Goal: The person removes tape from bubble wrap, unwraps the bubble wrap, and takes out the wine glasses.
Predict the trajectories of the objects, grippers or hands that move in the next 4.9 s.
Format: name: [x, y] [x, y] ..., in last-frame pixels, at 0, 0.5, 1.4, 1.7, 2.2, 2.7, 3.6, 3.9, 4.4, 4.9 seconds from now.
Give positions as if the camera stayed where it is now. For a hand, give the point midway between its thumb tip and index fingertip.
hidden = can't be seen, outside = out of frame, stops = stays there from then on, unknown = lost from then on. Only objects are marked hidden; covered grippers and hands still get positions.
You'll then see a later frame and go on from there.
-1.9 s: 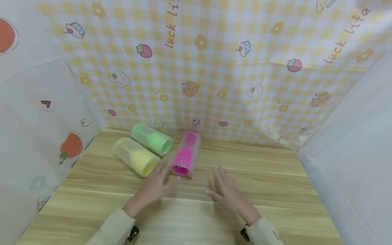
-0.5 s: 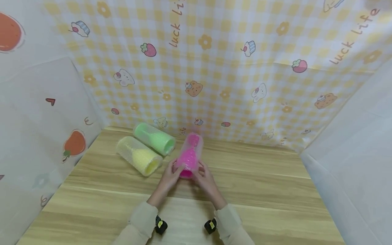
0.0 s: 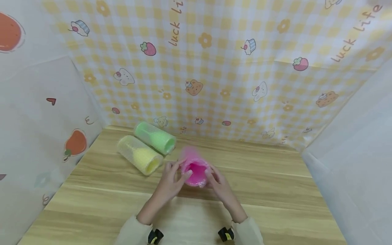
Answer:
pink plastic wine glass: [195, 169] [197, 188] [195, 204] [193, 207] [195, 207] [201, 207] [205, 208] [204, 209] [201, 208] [200, 209]
clear bubble wrap sheet: [194, 167] [195, 191] [194, 211] [192, 213] [193, 213] [200, 213] [204, 215] [203, 215] [199, 214] [199, 214]
left hand: [186, 166] [194, 184] [187, 191] [188, 193] [190, 183] [203, 185] [210, 188] [209, 188] [201, 186] [201, 187]
right hand: [204, 168] [214, 184] [212, 188] [208, 189] [209, 189] [215, 193] [216, 201] [216, 200] [220, 196] [228, 200]

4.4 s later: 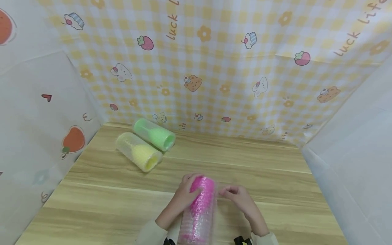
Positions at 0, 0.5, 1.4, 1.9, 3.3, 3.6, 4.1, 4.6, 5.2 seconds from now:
pink plastic wine glass: [200, 206] [199, 206] [196, 206] [192, 206] [200, 205] [203, 204] [207, 204] [206, 204] [204, 204]
clear bubble wrap sheet: [198, 211] [198, 211] [195, 211] [194, 212] [219, 211] [222, 212] [224, 213] [221, 212] [218, 212]
left hand: [200, 183] [200, 184] [201, 187] [198, 183] [199, 195] [200, 195] [202, 194] [201, 195] [196, 195]
right hand: [219, 193] [228, 197] [206, 181] [209, 179] [248, 189] [255, 193] [253, 194] [220, 192] [219, 197]

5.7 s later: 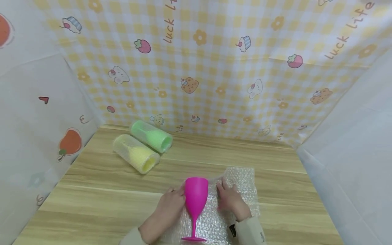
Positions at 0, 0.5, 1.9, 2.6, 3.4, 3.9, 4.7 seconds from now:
pink plastic wine glass: [195, 204] [192, 205] [192, 205] [192, 205] [192, 206] [221, 169] [218, 146]
left hand: [179, 205] [176, 198] [177, 194] [177, 197] [174, 194] [174, 193] [176, 198]
right hand: [216, 197] [216, 199] [216, 201] [206, 209] [190, 234] [210, 191] [212, 157]

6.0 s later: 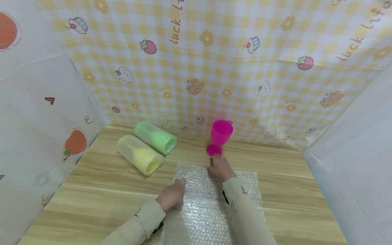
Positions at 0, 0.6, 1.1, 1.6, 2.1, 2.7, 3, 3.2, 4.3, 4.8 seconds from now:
clear bubble wrap sheet: [214, 207] [214, 207] [215, 209] [213, 211] [207, 212] [202, 214] [214, 204] [221, 204] [266, 194] [270, 189]
left hand: [176, 196] [179, 195] [173, 196] [169, 204] [162, 207] [170, 187] [171, 182] [186, 212] [238, 215] [245, 208]
right hand: [207, 165] [237, 170] [262, 199] [257, 204] [258, 208] [231, 198] [242, 199] [252, 205] [301, 208] [304, 204]

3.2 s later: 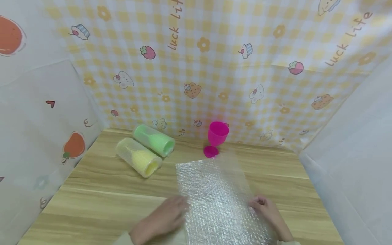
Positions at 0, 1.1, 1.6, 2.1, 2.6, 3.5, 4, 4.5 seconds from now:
clear bubble wrap sheet: [218, 203] [262, 193] [266, 189] [267, 186] stops
yellow plastic wine glass: [139, 159] [139, 159] [139, 159] [139, 159] [139, 159] [140, 158] [152, 167] [176, 193]
clear bubble wrap sheet: [138, 157] [138, 157] [138, 157] [138, 157] [138, 157] [139, 156] [151, 166] [174, 192]
left hand: [185, 212] [235, 214] [242, 208] [233, 198] [168, 184] [142, 171] [155, 184] [143, 183]
right hand: [248, 204] [296, 207] [299, 203] unknown

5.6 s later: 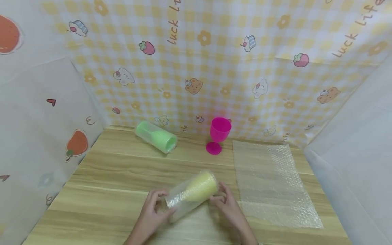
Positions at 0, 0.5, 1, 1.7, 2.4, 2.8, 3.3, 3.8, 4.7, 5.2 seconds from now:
yellow plastic wine glass: [195, 193] [193, 199] [187, 212] [202, 209] [205, 211] [200, 211] [196, 211] [199, 213] [194, 212] [195, 211]
clear bubble wrap sheet: [192, 195] [193, 205] [188, 216] [203, 216] [206, 216] [200, 216] [196, 215] [201, 216] [204, 216] [206, 216]
left hand: [171, 202] [181, 205] [179, 198] [199, 192] [206, 194] [202, 193] [195, 195] [198, 198] [189, 195] [194, 198]
right hand: [213, 191] [200, 192] [193, 207] [206, 204] [211, 204] [212, 206] [219, 207] [212, 190] [226, 196] [224, 191]

